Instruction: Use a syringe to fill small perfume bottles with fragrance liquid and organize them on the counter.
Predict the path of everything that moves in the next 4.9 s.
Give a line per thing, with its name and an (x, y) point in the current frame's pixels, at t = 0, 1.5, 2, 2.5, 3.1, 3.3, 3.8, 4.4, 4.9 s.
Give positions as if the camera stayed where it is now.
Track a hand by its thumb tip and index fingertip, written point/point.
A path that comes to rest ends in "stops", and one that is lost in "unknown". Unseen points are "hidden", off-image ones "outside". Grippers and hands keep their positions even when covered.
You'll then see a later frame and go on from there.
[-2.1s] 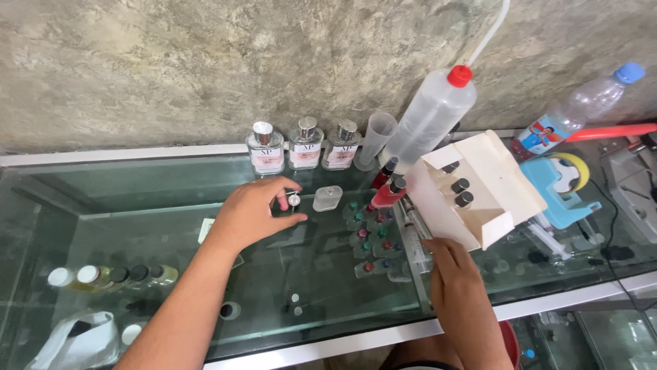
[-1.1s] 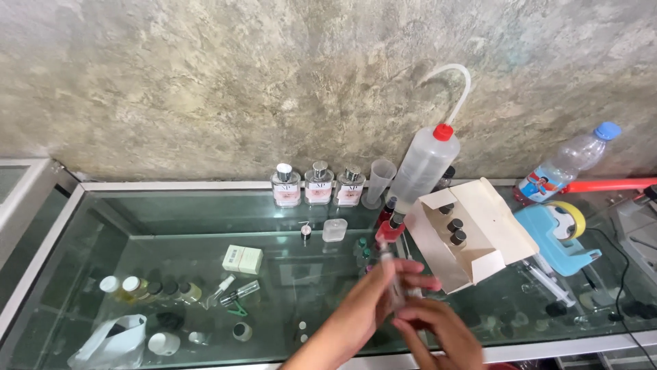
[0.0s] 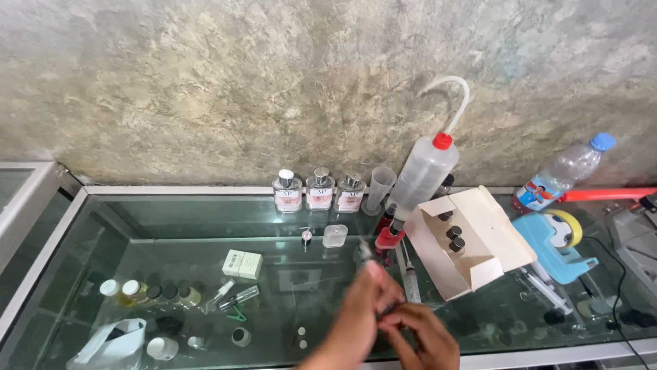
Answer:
clear syringe with long needle: (376, 275) (353, 285) (353, 285) (360, 276) (411, 304) (407, 301) (392, 269) stops
slim dark red fragrance bottle: (385, 220) (385, 220) (385, 220) (385, 220) (370, 227) (365, 230) (351, 237) (362, 279) (361, 273)
small black bottle cap: (391, 210) (391, 210) (391, 210) (391, 210) (391, 208) (391, 207) (363, 233) (370, 271) (368, 265)
left hand: (370, 261)/(392, 297) (350, 282)/(361, 304) (350, 284)/(360, 304) (358, 279)/(378, 273) (386, 211)/(390, 209) (390, 209)/(384, 212) (366, 243)/(366, 229) (367, 283)/(378, 266) (367, 276)/(378, 258)
right hand: (380, 330)/(385, 316) (377, 255)/(409, 241) (383, 242)/(407, 230) (370, 294)/(363, 284) (412, 327)/(417, 316) (407, 326)/(412, 315) (398, 299)/(416, 278) (351, 286)/(346, 290) (348, 279)/(346, 284)

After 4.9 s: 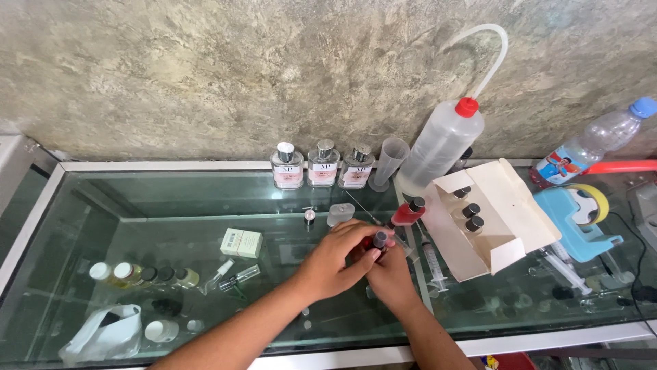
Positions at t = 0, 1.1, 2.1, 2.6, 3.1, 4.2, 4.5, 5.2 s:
clear syringe with long needle: (401, 244) (401, 244) (401, 244) (394, 235) (409, 258) (417, 161) (421, 168) (399, 176)
slim dark red fragrance bottle: (370, 246) (356, 248) (348, 243) (350, 249) (350, 249) (350, 255) (357, 257) (350, 254)
small black bottle cap: (380, 239) (368, 243) (271, 194) (271, 195) (293, 207) (298, 209) stops
left hand: (378, 250)/(389, 231) (376, 252)/(374, 225) (299, 190)/(284, 177) (281, 195)/(283, 183) (298, 214)/(295, 195) (353, 267)/(351, 250) (358, 268)/(354, 261) (354, 264)/(347, 255)
right hand: (355, 251)/(353, 257) (357, 264)/(346, 255) (335, 246)/(348, 237) (383, 237)/(387, 228) (405, 266)/(410, 250) (443, 134)/(415, 141) (438, 149)/(420, 147) (404, 151)/(391, 157)

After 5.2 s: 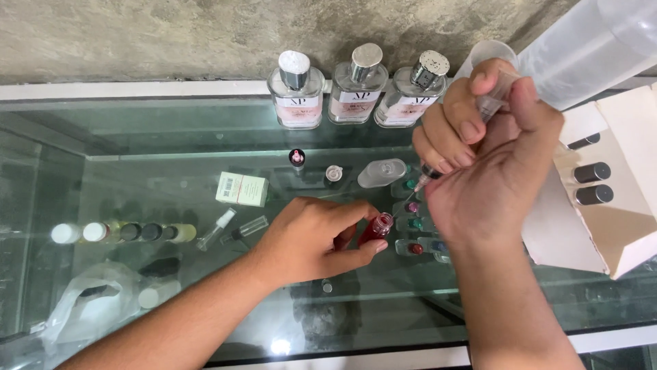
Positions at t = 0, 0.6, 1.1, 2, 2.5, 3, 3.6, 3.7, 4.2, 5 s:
clear syringe with long needle: (474, 121) (621, 103) (543, 111) (528, 118) (492, 136) (600, 146) (531, 132) (542, 136) (558, 139) (643, 176)
left hand: (380, 244)/(370, 228) (384, 243)/(371, 230) (386, 243)/(376, 229) (384, 240)/(382, 223) (385, 239)/(383, 224) (383, 237)/(380, 222) (382, 237)/(381, 220) (383, 238)/(381, 222) (382, 237)/(378, 221) (379, 233)/(382, 216)
right hand: (517, 83)/(481, 94) outside outside/(551, 94) (611, 79)/(556, 80) (562, 91)/(489, 116) outside/(591, 153) (610, 104)/(525, 139) (649, 108)/(538, 133) outside/(576, 120) outside/(645, 172)

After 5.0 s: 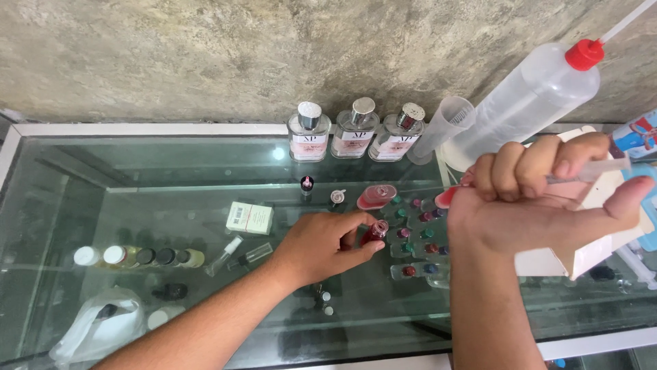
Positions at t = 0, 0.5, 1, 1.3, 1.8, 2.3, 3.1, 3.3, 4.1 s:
clear syringe with long needle: (549, 175) (491, 159) (597, 194) (525, 277) (438, 247) (434, 257) stops
slim dark red fragrance bottle: (375, 232) (374, 234) (373, 238) (373, 238) (373, 238) (361, 238) (362, 236) (365, 234) (395, 233)
small black bottle cap: (306, 184) (306, 184) (306, 184) (306, 184) (306, 184) (294, 183) (349, 230) (369, 234) (403, 223)
left hand: (377, 246)/(378, 233) (375, 247)/(377, 231) (379, 252)/(380, 224) (329, 228)/(332, 224) (264, 180)/(285, 168) (291, 195)/(290, 184) (338, 232)/(347, 210) (362, 227)/(374, 214) (388, 224)/(413, 194)
right hand: (642, 189)/(556, 176) (530, 147)/(479, 166) outside/(622, 180) (535, 293)/(578, 268) (433, 267)/(428, 252) (358, 250)/(357, 218) (353, 244)/(354, 218) (355, 240)/(358, 225) (388, 237)/(375, 227)

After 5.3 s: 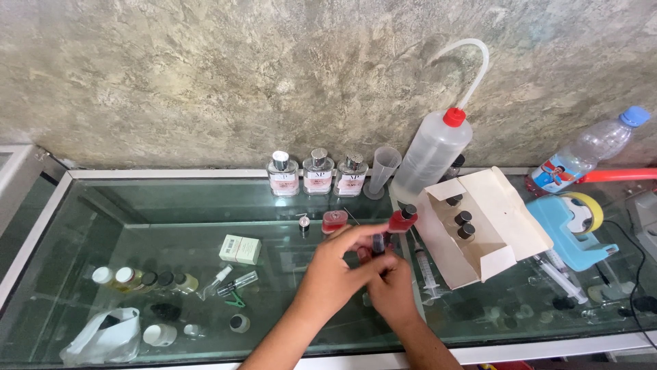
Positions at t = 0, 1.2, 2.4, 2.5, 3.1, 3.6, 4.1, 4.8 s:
clear syringe with long needle: hidden hidden (456, 203) (449, 185) (416, 167) (385, 178) (373, 175) (396, 183)
slim dark red fragrance bottle: (374, 250) (386, 209) stops
small black bottle cap: (378, 243) (393, 198) (399, 194) stops
small flat translucent perfume bottle: (335, 222) hidden (338, 221) (338, 221) (347, 240) (342, 238) (342, 239) (343, 243)
left hand: (391, 260)/(389, 226) (380, 199)/(389, 181) (347, 232)/(337, 214) (343, 230)/(336, 220) (355, 259)/(332, 254) (358, 260)/(330, 252) (357, 259)/(327, 252) (357, 263)/(328, 257)
right hand: (364, 268)/(364, 277) (341, 260)/(346, 265) (462, 196)/(458, 192) (467, 168)/(471, 155) (446, 147)/(430, 150) (404, 155)/(393, 158) (393, 153)/(380, 145) (422, 155)/(408, 167)

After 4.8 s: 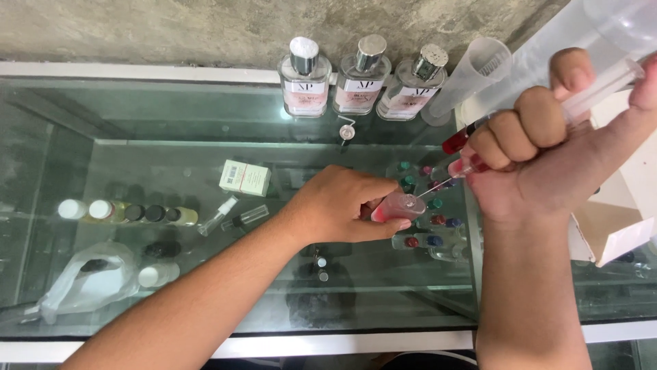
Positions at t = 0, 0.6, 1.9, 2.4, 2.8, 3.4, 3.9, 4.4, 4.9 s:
clear syringe with long needle: (534, 131) (518, 137) (521, 131) (511, 128) (497, 114) (508, 133) (505, 142) (493, 115) (491, 120)
right hand: (648, 81)/(566, 100) (593, 89)/(579, 100) outside/(553, 88) (595, 94)/(550, 96) (558, 64)/(525, 65) (618, 82)/(553, 35) (591, 93)/(560, 105) (552, 74)/(527, 76) (558, 68)/(524, 55)

